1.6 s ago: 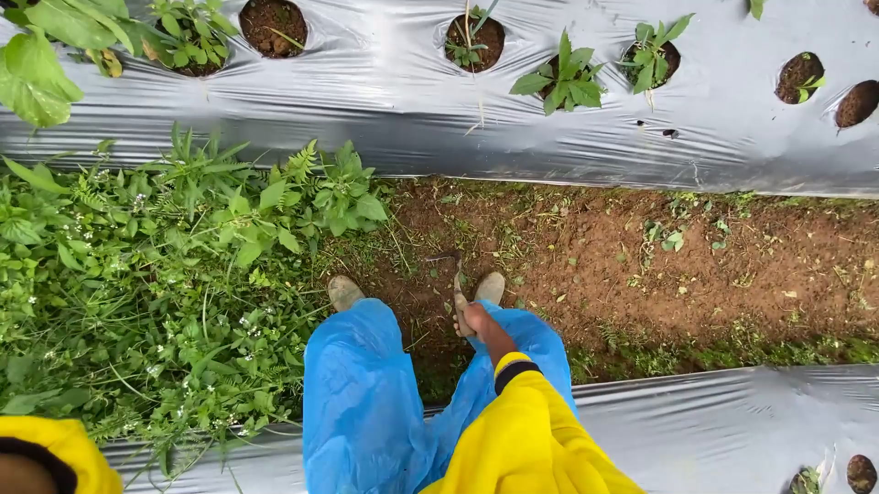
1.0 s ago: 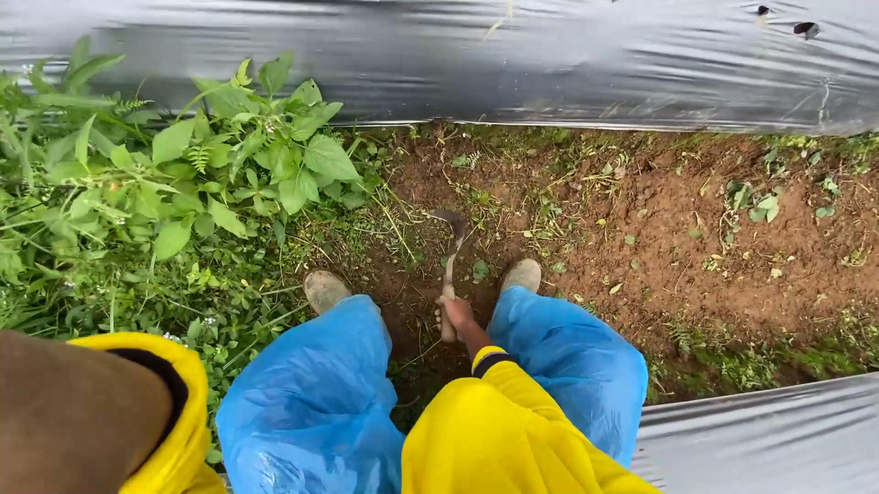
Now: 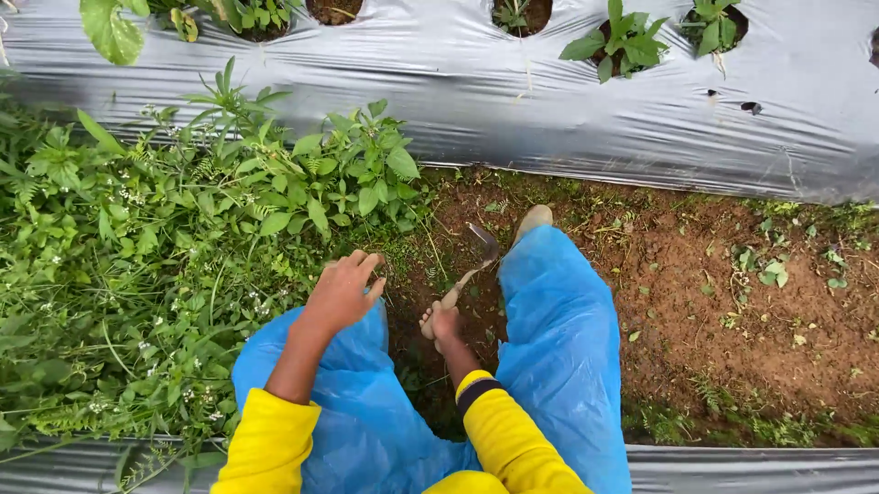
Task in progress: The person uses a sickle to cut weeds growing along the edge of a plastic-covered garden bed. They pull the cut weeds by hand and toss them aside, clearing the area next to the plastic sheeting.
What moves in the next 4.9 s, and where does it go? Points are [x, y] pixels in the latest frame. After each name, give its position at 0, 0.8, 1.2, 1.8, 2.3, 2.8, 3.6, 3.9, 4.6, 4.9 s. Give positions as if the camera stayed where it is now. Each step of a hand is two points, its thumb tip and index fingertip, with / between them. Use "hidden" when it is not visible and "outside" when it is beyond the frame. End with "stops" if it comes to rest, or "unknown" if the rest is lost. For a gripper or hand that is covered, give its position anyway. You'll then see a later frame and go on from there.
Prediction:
sickle with wooden handle: [470, 274] [392, 232] [485, 224] [458, 228] [403, 238] [492, 244] [497, 252] [380, 262] [426, 276] [472, 273]
left hand: [381, 279]/[378, 263] [324, 243]/[315, 231] [331, 236]/[324, 223] [342, 230]/[334, 215] [342, 226]/[335, 210] [336, 225]/[329, 208] [335, 222]/[327, 205] [337, 221]/[328, 204] stops
right hand: [433, 303]/[438, 307] [360, 263]/[376, 267] [440, 239]/[453, 247] [422, 255]/[436, 259] [375, 268]/[380, 269] [443, 246]/[462, 257] [452, 258]/[471, 274] [358, 301]/[365, 306] [403, 304]/[413, 305] [425, 289]/[439, 291]

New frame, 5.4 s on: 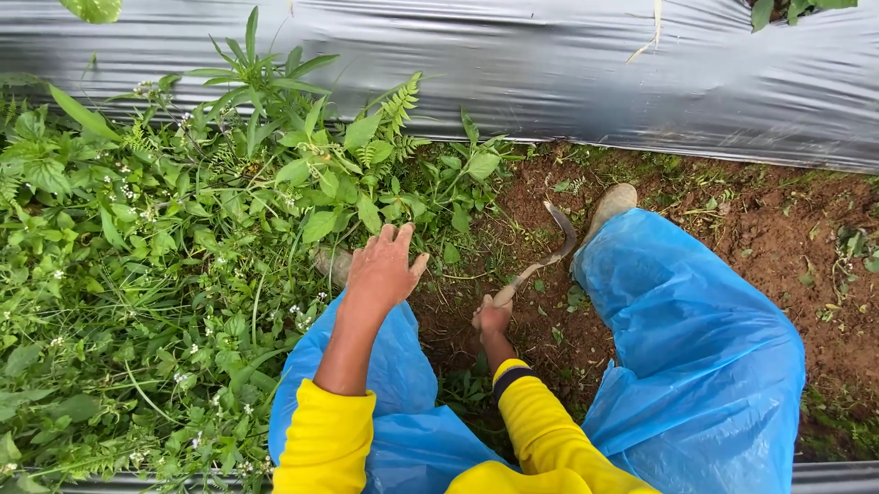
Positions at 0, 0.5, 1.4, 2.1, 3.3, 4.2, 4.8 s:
sickle with wooden handle: [533, 268] [515, 273] [473, 303] [473, 304] [451, 289] [536, 273] [459, 262]
left hand: [423, 257]/[408, 228] [428, 255]/[411, 226] [420, 260]/[405, 231] [415, 266]/[400, 233] [406, 265]/[391, 236] [404, 263]/[388, 234] [401, 256]/[383, 228]
right hand: [488, 295]/[507, 294] [477, 307]/[499, 305] [462, 347]/[473, 338] [463, 344]/[470, 340] [439, 332]/[452, 323] [488, 295]/[499, 297] [442, 306]/[450, 303]

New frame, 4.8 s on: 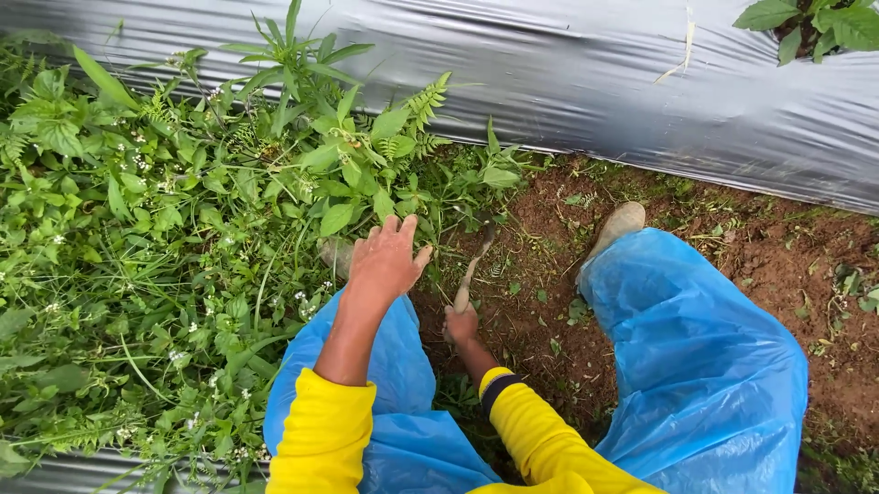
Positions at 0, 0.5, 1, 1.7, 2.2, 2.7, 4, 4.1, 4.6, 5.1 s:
sickle with wooden handle: [472, 265] [463, 239] [453, 236] [474, 266] stops
left hand: [426, 251]/[410, 221] [415, 245]/[393, 220] [423, 247]/[402, 221] [421, 247]/[402, 223] [412, 247]/[393, 223] [399, 245]/[381, 222] stops
right hand: [449, 308]/[456, 305] [435, 280]/[445, 275] [436, 286]/[440, 283] [442, 199]/[452, 176] [465, 168]/[482, 160] [458, 197]/[469, 204] [490, 165]/[497, 166] [486, 168]/[491, 167] [473, 149]/[478, 160] [468, 153]/[476, 162]

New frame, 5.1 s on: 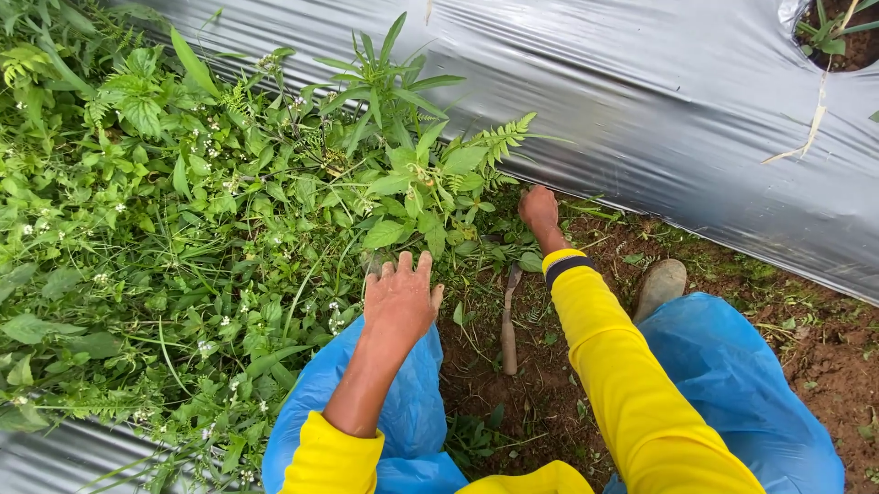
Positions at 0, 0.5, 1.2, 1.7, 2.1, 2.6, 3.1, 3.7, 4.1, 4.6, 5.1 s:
sickle with wooden handle: [508, 302] [508, 302] [508, 302] [508, 302] [508, 302] [507, 313] [505, 291] [519, 286] [547, 296] [544, 263] [533, 204]
left hand: [438, 287]/[424, 256] [439, 288]/[424, 255] [440, 289]/[425, 257] [437, 296]/[424, 260] [444, 321]/[438, 291] [510, 365]/[504, 325] [484, 303]/[478, 275] [492, 295]/[489, 262] [504, 269]/[500, 239] [504, 223]/[511, 211] [451, 192]/[452, 173]
right hand: [524, 191]/[530, 200] [557, 208]/[565, 202] [556, 233]/[559, 233] [495, 276]/[508, 266] [496, 378]/[501, 380] [514, 352]/[510, 374] [495, 343]/[515, 328] [506, 338]/[519, 333] [548, 359]/[577, 340] [532, 297]/[542, 297] [527, 259]/[535, 256]

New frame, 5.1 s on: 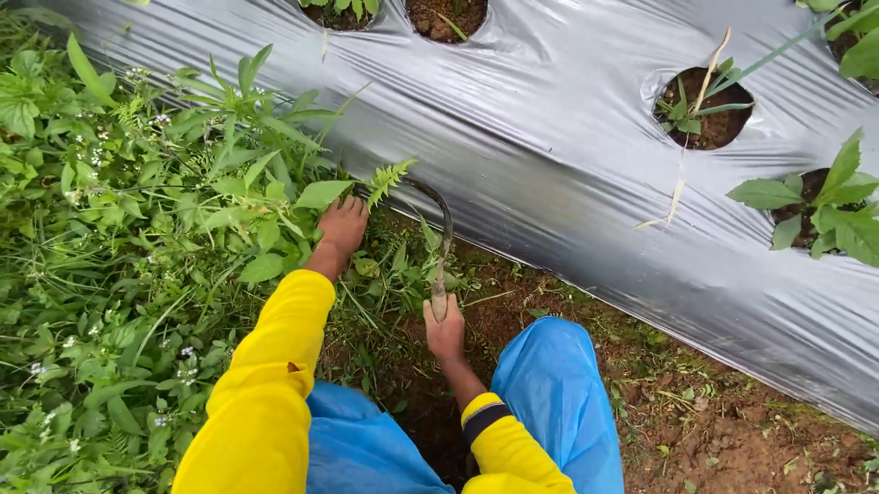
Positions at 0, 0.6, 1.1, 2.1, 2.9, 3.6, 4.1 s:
sickle with wooden handle: [444, 247] [451, 244] [417, 250] [420, 254] [425, 308] [416, 310] [401, 303]
left hand: [358, 226]/[363, 207] [381, 242]/[396, 228] [353, 227]/[349, 219] [360, 247]/[358, 241] [339, 271]/[346, 262] [337, 278]/[339, 267] [329, 287]/[338, 264]
right hand: [427, 302]/[438, 299] [437, 295]/[443, 296] [419, 303]/[427, 301] [418, 298]/[431, 286] [436, 349]/[454, 329] [423, 355]/[441, 339] [404, 344]/[423, 330]

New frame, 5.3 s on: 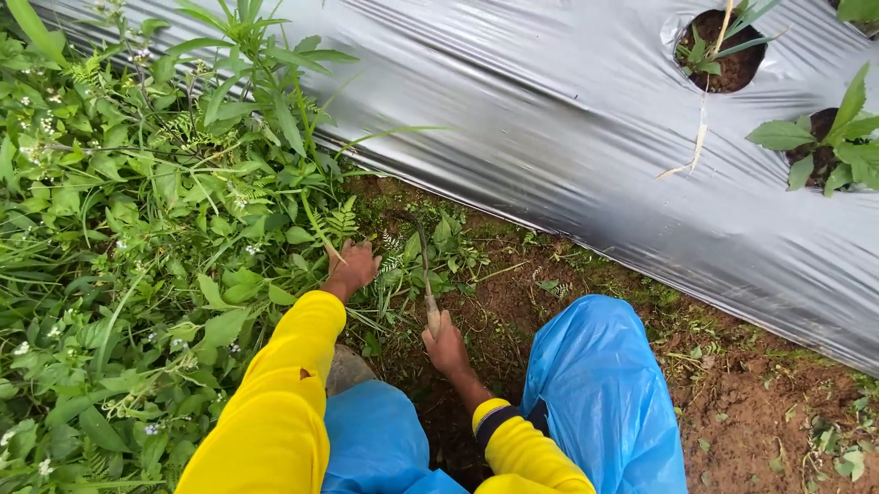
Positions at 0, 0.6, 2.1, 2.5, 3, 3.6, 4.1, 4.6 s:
sickle with wooden handle: [426, 268] [419, 272] [403, 235] [385, 285] [427, 219] [403, 251] [384, 294] [390, 299]
left hand: [380, 256]/[364, 245] [377, 259]/[365, 259] [326, 276]/[321, 267] [323, 277]/[321, 251] [331, 282]/[322, 263] [336, 286]/[327, 273] [336, 290]/[328, 272] [338, 282]/[332, 276]
right hand: [426, 330]/[445, 312] [425, 326]/[443, 306] [401, 294]/[424, 280] [392, 337]/[408, 319] [400, 280]/[425, 274] [400, 313]/[409, 308] [393, 352]/[407, 334] [400, 351]/[407, 347]

